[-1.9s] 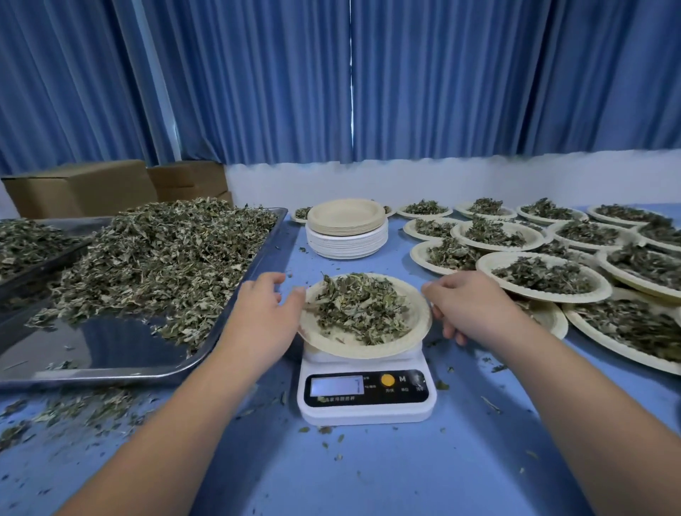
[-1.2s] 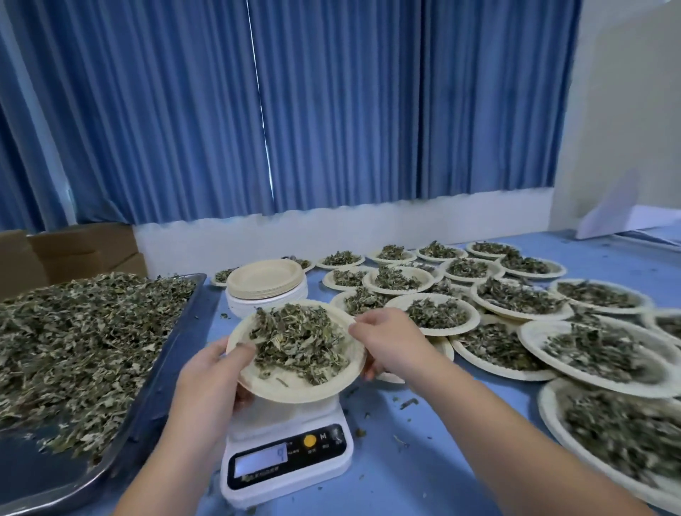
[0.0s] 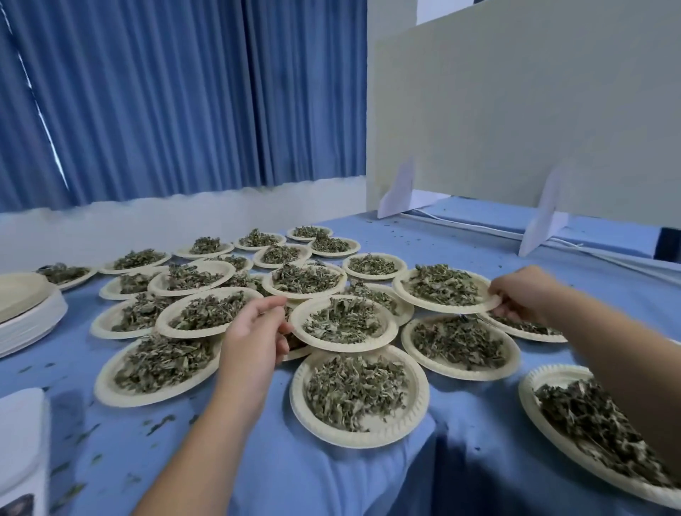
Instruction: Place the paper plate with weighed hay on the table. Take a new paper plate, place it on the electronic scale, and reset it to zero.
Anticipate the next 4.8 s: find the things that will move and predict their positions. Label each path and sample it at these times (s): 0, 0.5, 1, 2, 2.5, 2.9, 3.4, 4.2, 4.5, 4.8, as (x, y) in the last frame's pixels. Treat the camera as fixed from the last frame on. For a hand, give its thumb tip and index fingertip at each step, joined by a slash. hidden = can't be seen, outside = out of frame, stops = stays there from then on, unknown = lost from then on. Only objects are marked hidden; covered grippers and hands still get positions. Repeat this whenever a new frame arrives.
paper plate filled with hay: (446, 290) (445, 304) (445, 306) hidden hidden hidden hidden hidden hidden hidden
beige paper plate: (11, 295) (11, 295) (11, 295) (11, 295) (11, 295) outside outside outside outside outside
left hand: (278, 310)/(288, 298) (276, 313)/(282, 301) (251, 308)/(260, 292) outside outside outside outside outside outside outside
right hand: (498, 296)/(498, 304) (494, 307)/(496, 319) (456, 276)/(452, 288) (24, 350)/(22, 363) outside outside outside outside outside (2, 389)/outside

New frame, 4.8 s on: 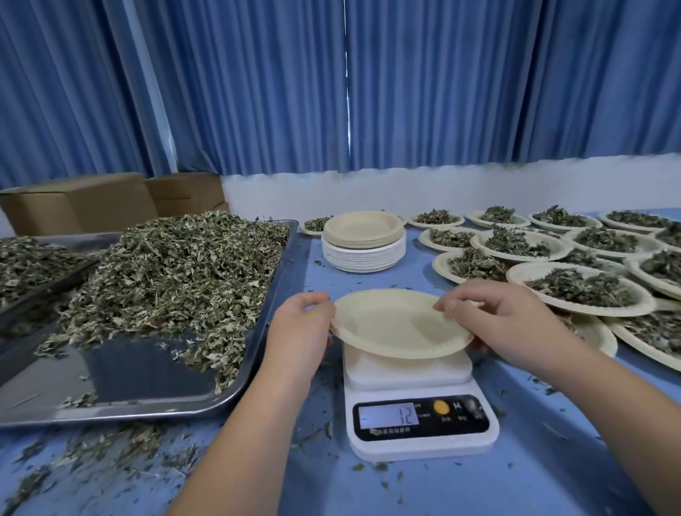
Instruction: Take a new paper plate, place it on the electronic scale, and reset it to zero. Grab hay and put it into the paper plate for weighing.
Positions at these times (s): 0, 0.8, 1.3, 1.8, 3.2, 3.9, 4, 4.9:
beige paper plate: (400, 322) (408, 340) stops
handful of dried hay: hidden (223, 337) (216, 341) (201, 373) (207, 366) (394, 331) (392, 339) (392, 339)
left hand: (327, 302)/(332, 293) (260, 282)/(257, 280) (256, 289)/(254, 288) (260, 315)/(256, 315) (243, 330)/(243, 351) (437, 287)/(427, 297) (433, 278)/(427, 287) (264, 309)/(273, 313)
right hand: (447, 300)/(436, 312) (459, 289)/(454, 301) (452, 293)/(446, 309) (459, 290)/(453, 304) (466, 289)/(456, 303) (464, 285)/(457, 301) (463, 285)/(458, 301) (453, 288)/(481, 312)

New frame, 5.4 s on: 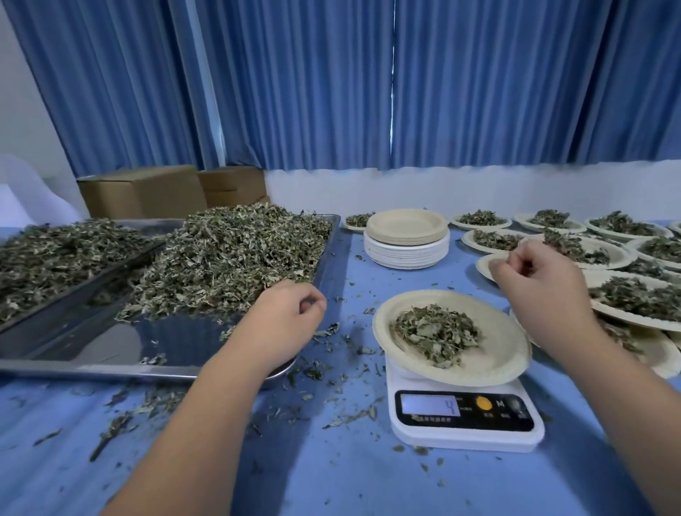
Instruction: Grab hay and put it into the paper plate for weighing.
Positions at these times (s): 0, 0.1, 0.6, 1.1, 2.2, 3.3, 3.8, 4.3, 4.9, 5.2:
small bunch of dried hay: hidden hidden (253, 287) (268, 306) (309, 259) (467, 316) stops
pinch of dried hay: hidden hidden hidden hidden hidden hidden hidden hidden (274, 314) (263, 300)
left hand: (320, 297)/(328, 305) (312, 294)/(319, 304) (270, 288)/(264, 264) (284, 308)/(286, 291) (316, 264)/(332, 262) (325, 305)/(297, 308) (325, 325)/(296, 325) (314, 329)/(283, 360) (302, 304)/(279, 328) (277, 305)/(268, 284)
right hand: (492, 263)/(511, 279) (493, 274)/(514, 290) (497, 281)/(517, 296) (501, 282)/(523, 298) (510, 284)/(533, 298) (502, 285)/(525, 300) (505, 285)/(526, 301) stops

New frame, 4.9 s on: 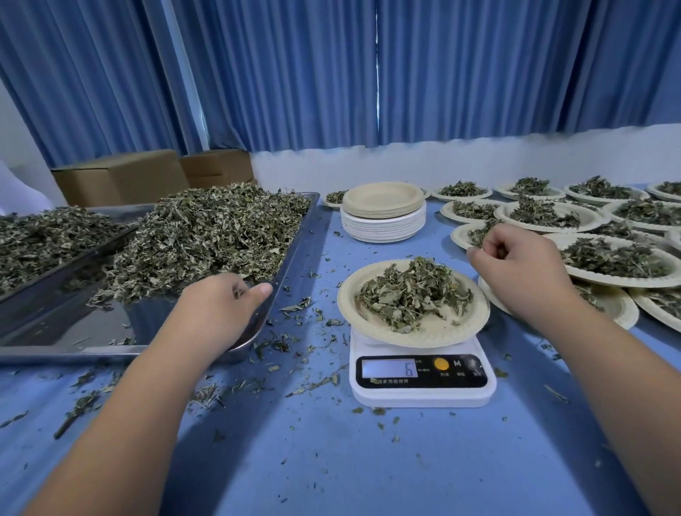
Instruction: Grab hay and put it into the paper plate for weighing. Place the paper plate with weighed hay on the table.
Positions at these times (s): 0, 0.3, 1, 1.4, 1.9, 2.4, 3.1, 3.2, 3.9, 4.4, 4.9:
beige paper plate: (413, 301) (413, 301) (413, 301) (413, 301) (413, 301) (413, 301) (413, 301) (413, 301) (413, 301) (428, 281) (593, 337)
pinch of dried hay: (238, 290) (230, 278) (233, 276) (250, 241) (402, 227) hidden hidden hidden hidden hidden hidden
left hand: (267, 279)/(245, 304) (244, 281)/(235, 262) (240, 274)/(244, 277) (264, 224)/(272, 266) (419, 227)/(417, 233) (334, 228)/(349, 232) (299, 254)/(314, 254) (305, 255)/(320, 255) (333, 261)/(336, 271) (351, 256)/(362, 250) (479, 300)/(501, 284)
right hand: (473, 250)/(492, 264) (474, 249)/(493, 263) (472, 251)/(490, 264) (468, 249)/(490, 264) (468, 250)/(489, 263) (465, 251)/(487, 264) (467, 249)/(487, 264) (469, 248)/(489, 263) (463, 240)/(482, 278) (487, 234)/(508, 271) outside

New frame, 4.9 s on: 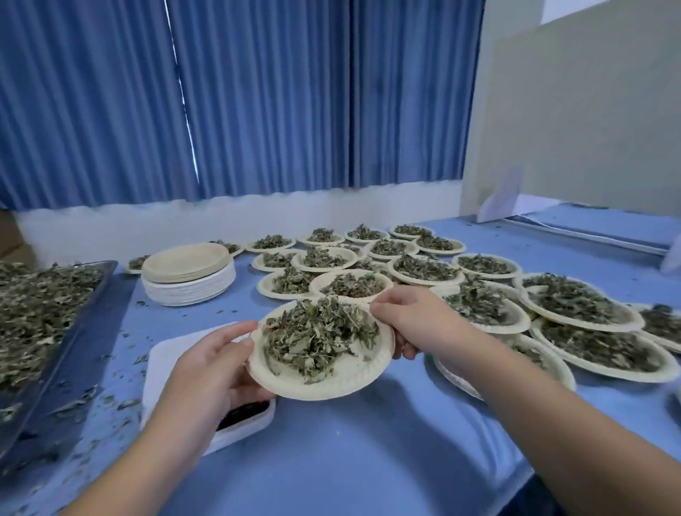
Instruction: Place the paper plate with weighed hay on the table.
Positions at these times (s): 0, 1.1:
beige paper plate: (320, 347) outside
left hand: (250, 341)/(263, 325) outside/(655, 318)
right hand: (372, 306)/(368, 316) outside

